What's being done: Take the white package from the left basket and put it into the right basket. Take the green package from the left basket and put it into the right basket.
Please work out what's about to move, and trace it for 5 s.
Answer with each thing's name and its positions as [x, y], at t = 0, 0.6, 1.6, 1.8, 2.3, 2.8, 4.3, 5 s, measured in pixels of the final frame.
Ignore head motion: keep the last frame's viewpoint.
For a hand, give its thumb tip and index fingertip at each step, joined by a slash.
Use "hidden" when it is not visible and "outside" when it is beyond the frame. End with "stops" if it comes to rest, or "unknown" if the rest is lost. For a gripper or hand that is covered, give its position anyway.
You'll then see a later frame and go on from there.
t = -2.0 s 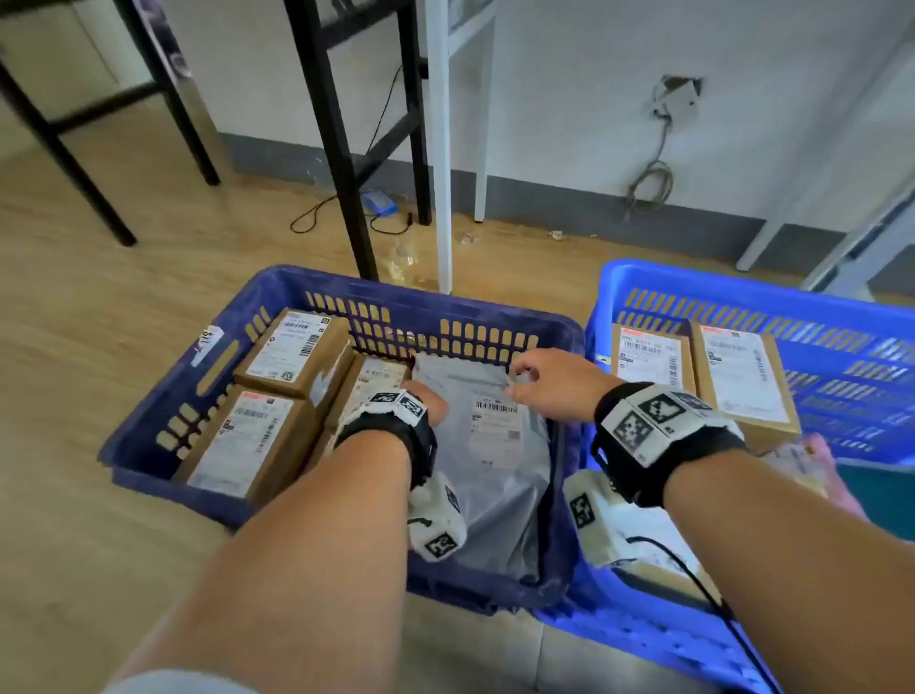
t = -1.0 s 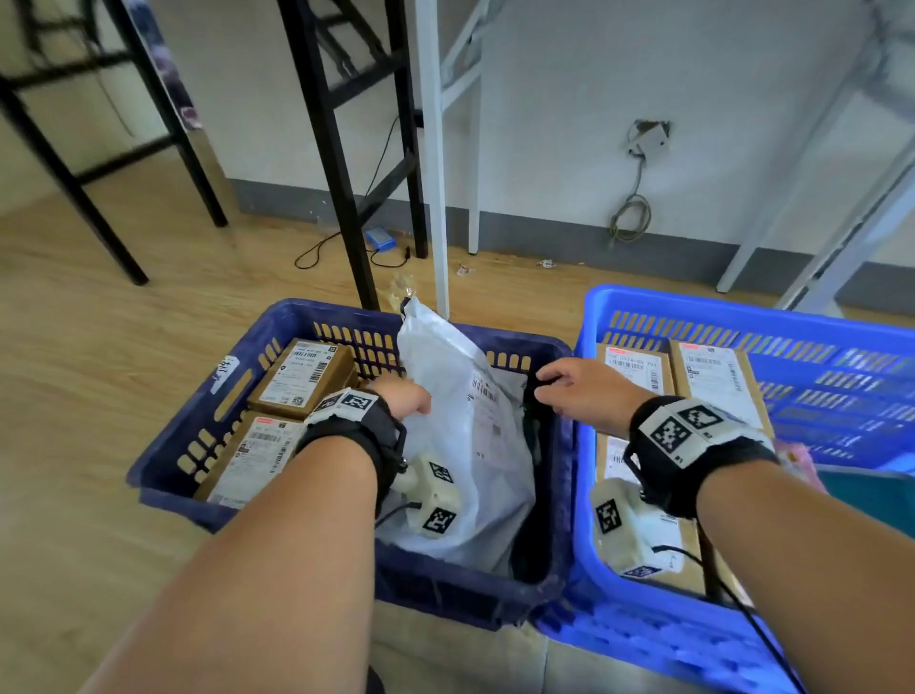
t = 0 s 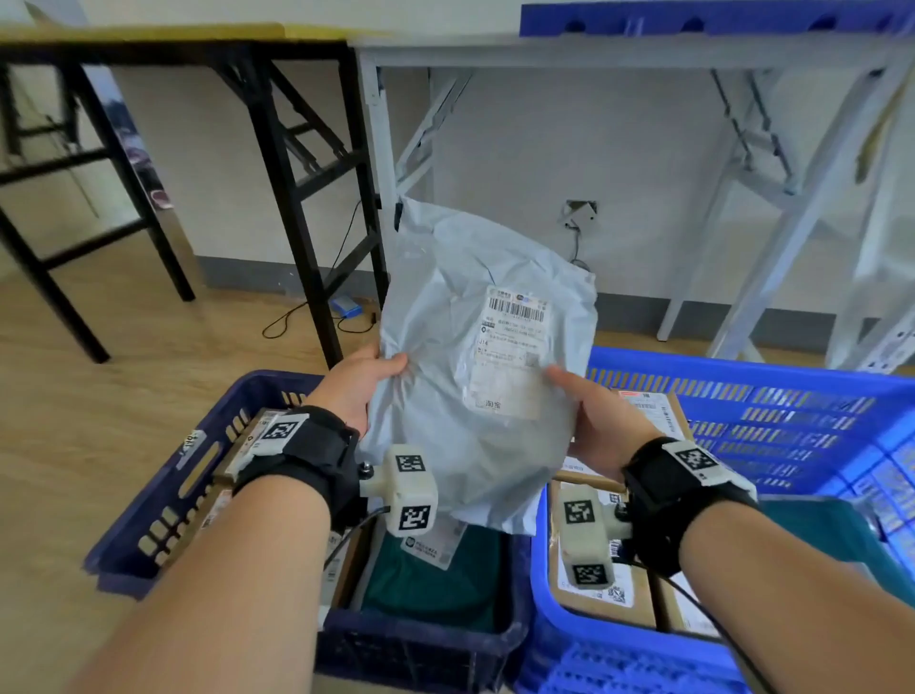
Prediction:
pale grey-white mailer bag: [479, 365] [471, 405] [331, 412] [264, 408] [222, 445] [219, 436] [207, 434] [207, 434]
green mailer bag with yellow-marked label: [436, 572] [436, 572] [436, 572] [436, 572] [436, 572] [436, 572] [444, 526] [434, 430]
left hand: [408, 363]/[410, 347] [430, 394]/[408, 389] [276, 433]/[274, 420] [207, 437]/[206, 438] [225, 497]/[197, 459] [275, 445]/[265, 427] [425, 494]/[399, 495] [381, 428]/[397, 421]
right hand: [540, 372]/[533, 378] [539, 399]/[533, 385] [417, 440]/[406, 435] [357, 440]/[345, 437] [317, 477]/[310, 472] [395, 436]/[389, 431] [461, 442]/[457, 447] [501, 415]/[496, 416]

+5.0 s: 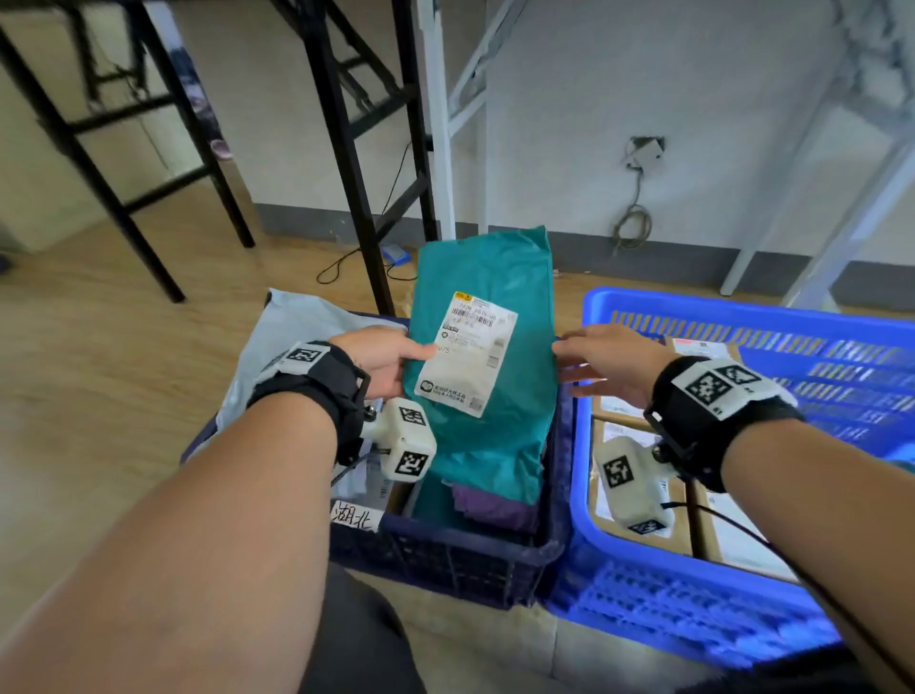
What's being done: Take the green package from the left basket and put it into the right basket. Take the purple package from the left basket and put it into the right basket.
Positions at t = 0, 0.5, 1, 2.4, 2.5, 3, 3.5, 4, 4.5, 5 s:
green mailer bag with yellow-marked label: [483, 358] [513, 335] [502, 340] [289, 385] stops
small purple mailer bag: [493, 505] [493, 505] [493, 505] [493, 505] [493, 505] [493, 505] [493, 505] [498, 455] [481, 407] [519, 377]
left hand: [432, 356]/[447, 352] [461, 350]/[466, 332] [457, 358]/[463, 337] [239, 388]/[234, 395] [241, 380]/[239, 385] [415, 362]/[408, 367] [475, 433]/[454, 434] [484, 442]/[468, 448] [458, 398]/[445, 397] [474, 367]/[476, 356]
right hand: [549, 349]/[544, 351] [564, 337]/[550, 327] [548, 323]/[532, 313] [352, 364]/[354, 354] [366, 361]/[366, 351] [478, 366]/[470, 366] [507, 376]/[500, 381] [505, 375]/[498, 382] [528, 376]/[517, 374] [566, 358]/[561, 348]

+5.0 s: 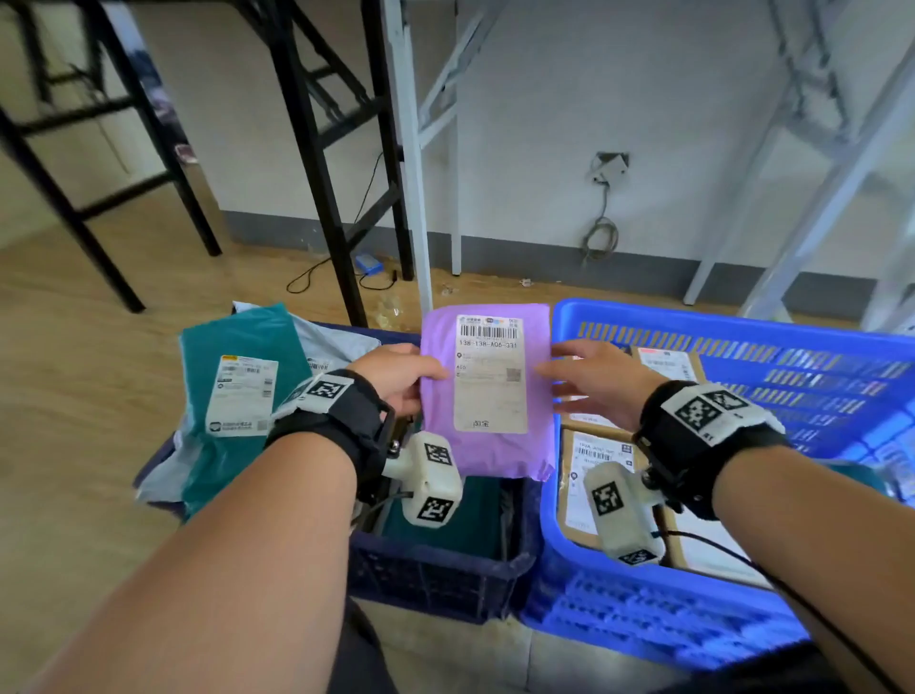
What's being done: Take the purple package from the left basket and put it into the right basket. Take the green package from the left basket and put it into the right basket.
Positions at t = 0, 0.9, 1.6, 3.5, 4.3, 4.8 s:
small purple mailer bag: [488, 389] [541, 375] [719, 415] [667, 501] stops
long green mailer bag with yellow-marked label: [460, 522] [460, 522] [460, 522] [460, 522] [460, 522] [458, 455]
left hand: [444, 379]/[446, 368] [512, 374]/[507, 366] [650, 414]/[663, 406] [420, 415]/[422, 420] [437, 469]/[412, 469] [438, 468]/[427, 464]
right hand: [535, 370]/[530, 360] [589, 372]/[571, 360] [775, 409]/[766, 403] [507, 391]/[506, 400] [462, 388]/[467, 391] [469, 391]/[475, 395]

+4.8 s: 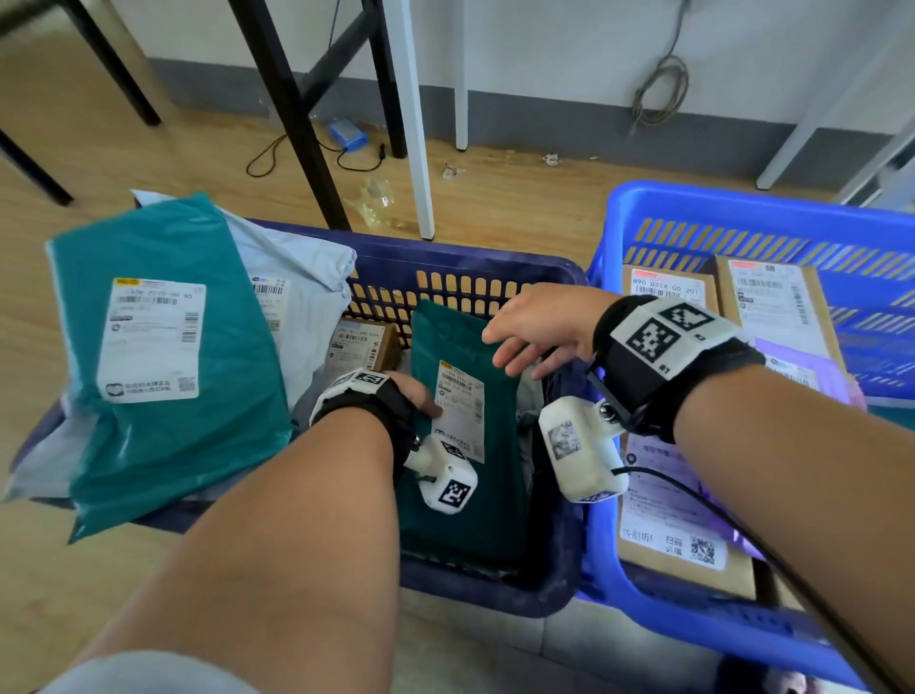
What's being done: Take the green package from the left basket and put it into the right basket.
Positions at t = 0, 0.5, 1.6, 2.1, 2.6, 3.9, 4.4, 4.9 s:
long green mailer bag with yellow-marked label: [465, 429] [440, 345] [511, 238] [504, 199] [602, 228] [712, 333] stops
left hand: [439, 421]/[425, 410] [400, 349]/[369, 352] [439, 295]/[442, 279] [372, 281]/[386, 270] [495, 274]/[485, 252] [671, 376]/[658, 356] [517, 325]/[502, 322] [463, 365]/[430, 358]
right hand: [481, 331]/[488, 331] [545, 323]/[537, 326] [611, 300]/[591, 293] [610, 274]/[588, 256] [756, 243]/[731, 227] [872, 409]/[846, 379] [741, 345]/[706, 333] [502, 348]/[502, 339]

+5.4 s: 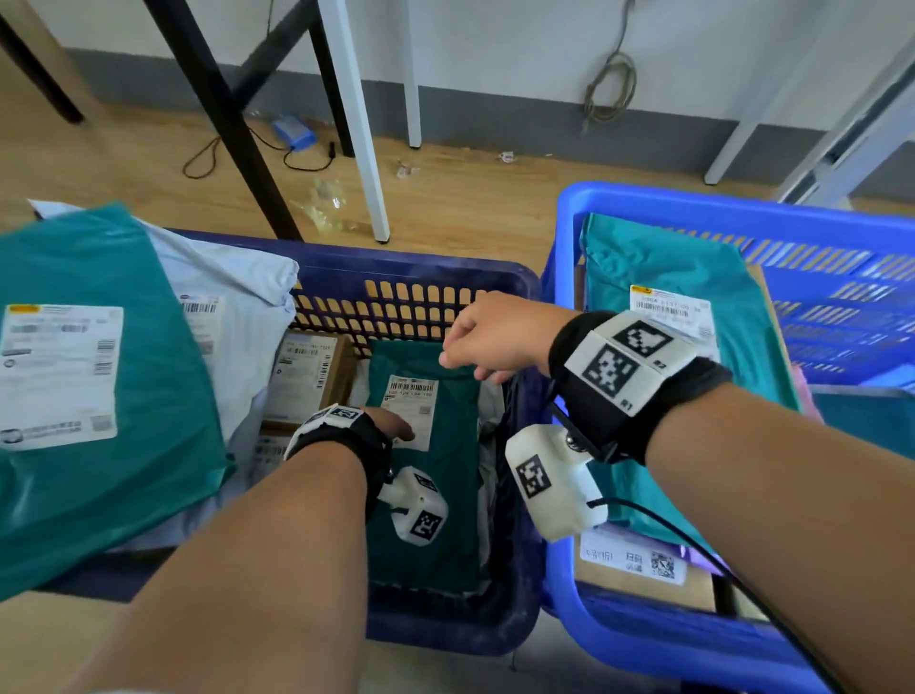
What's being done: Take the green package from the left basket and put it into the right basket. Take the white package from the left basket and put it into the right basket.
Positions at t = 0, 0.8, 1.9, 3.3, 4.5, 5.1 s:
green mailer bag with white label: [426, 465] [401, 424] [428, 244] [46, 351] [24, 354] [24, 354]
left hand: [407, 433]/[385, 429] [391, 396]/[361, 387] [348, 303]/[354, 232] [17, 387]/outside [399, 415]/[382, 396] [393, 459]/[374, 447]
right hand: [441, 354]/[450, 354] [482, 344]/[484, 343] [495, 370]/[481, 331] [150, 362]/[175, 332] [425, 343]/[432, 318] [434, 334]/[444, 335]

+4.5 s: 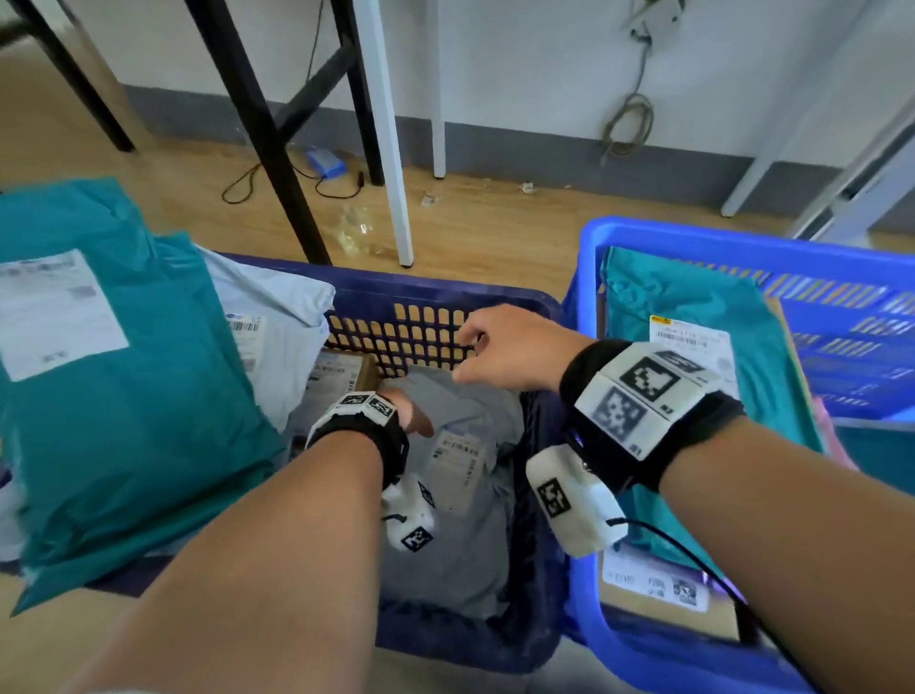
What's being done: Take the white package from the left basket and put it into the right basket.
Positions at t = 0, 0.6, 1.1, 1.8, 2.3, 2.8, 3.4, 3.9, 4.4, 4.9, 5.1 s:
grey-white mailer bag with blue-marked label: [450, 494] [450, 494] [450, 494] [450, 494] [456, 487] [433, 435] [492, 316] [489, 242] [518, 211] [533, 216] [540, 213]
left hand: [422, 434]/[405, 415] [414, 478]/[394, 466] [424, 469]/[398, 471] [435, 473]/[395, 456] [434, 451]/[410, 450] [397, 407]/[379, 399] [428, 338]/[399, 301] [372, 253]/[368, 226] [377, 277]/[387, 235] [424, 316]/[407, 258] [437, 312]/[415, 252]
right hand: [455, 365]/[460, 342] [463, 357]/[471, 358] [468, 361]/[474, 357] [472, 364]/[476, 352] [472, 368]/[474, 356] [524, 357]/[518, 352] [581, 363]/[618, 312] [592, 342]/[582, 320] [649, 284]/[631, 262] [668, 284]/[646, 258] [682, 278]/[659, 258]

